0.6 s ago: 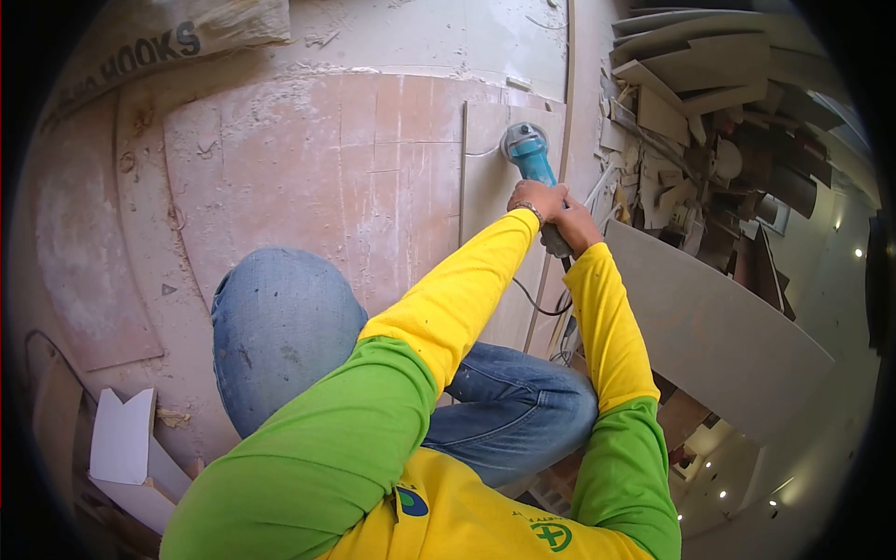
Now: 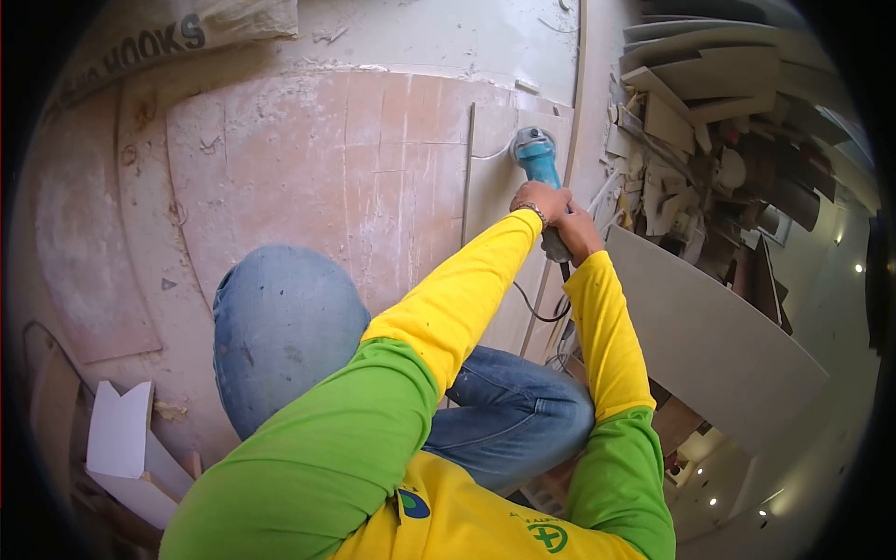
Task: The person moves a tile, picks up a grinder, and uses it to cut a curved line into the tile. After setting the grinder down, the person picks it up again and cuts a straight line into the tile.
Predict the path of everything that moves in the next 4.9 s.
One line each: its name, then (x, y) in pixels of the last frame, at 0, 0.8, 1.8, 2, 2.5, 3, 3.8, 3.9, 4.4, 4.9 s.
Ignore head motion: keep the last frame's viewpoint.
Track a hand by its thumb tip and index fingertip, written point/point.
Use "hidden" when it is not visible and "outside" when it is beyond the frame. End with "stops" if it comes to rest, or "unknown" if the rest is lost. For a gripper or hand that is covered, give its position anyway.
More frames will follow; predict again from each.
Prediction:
left hand: (567, 195)/(539, 196) (564, 196)/(538, 197) (563, 193)/(539, 195) (564, 190)/(539, 198) (555, 180)/(538, 193) (555, 176)/(542, 193) (568, 190)/(541, 194) (565, 188)/(539, 196) (556, 178)/(542, 194) (576, 198)/(552, 206)
right hand: (543, 209)/(544, 206) (540, 210)/(542, 207) (539, 207)/(541, 205) (537, 206)/(540, 204) (528, 200)/(538, 195) (523, 198)/(534, 193) (542, 209)/(549, 203) (540, 208)/(547, 201) (530, 199)/(541, 190) (552, 218)/(549, 216)

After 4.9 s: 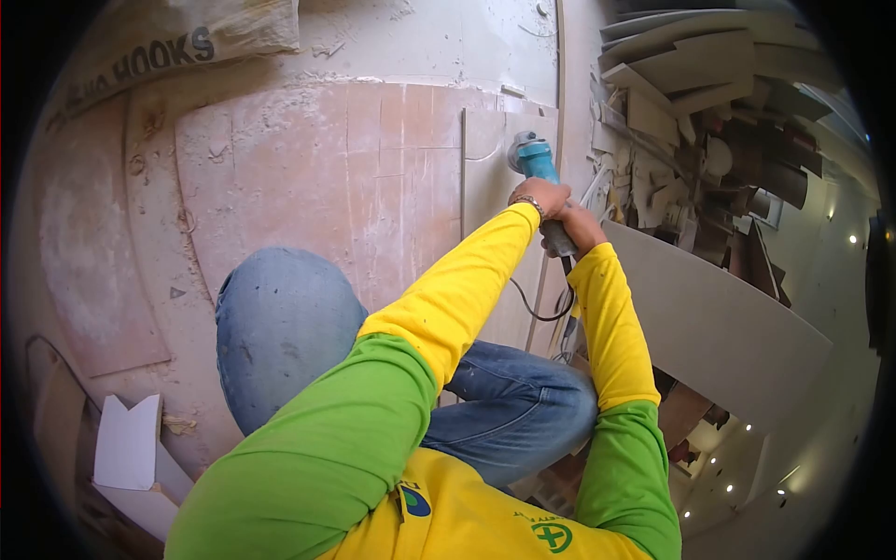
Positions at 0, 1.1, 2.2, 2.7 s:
teal angle grinder: (543, 178) (530, 178) (552, 81) (537, 120)
left hand: (566, 188)/(544, 198) (553, 187)/(531, 201) (541, 79)/(538, 84) (558, 131)/(532, 136)
right hand: (546, 207)/(543, 207) (532, 207)/(531, 209) (552, 125)/(549, 109) (539, 144)/(540, 132)

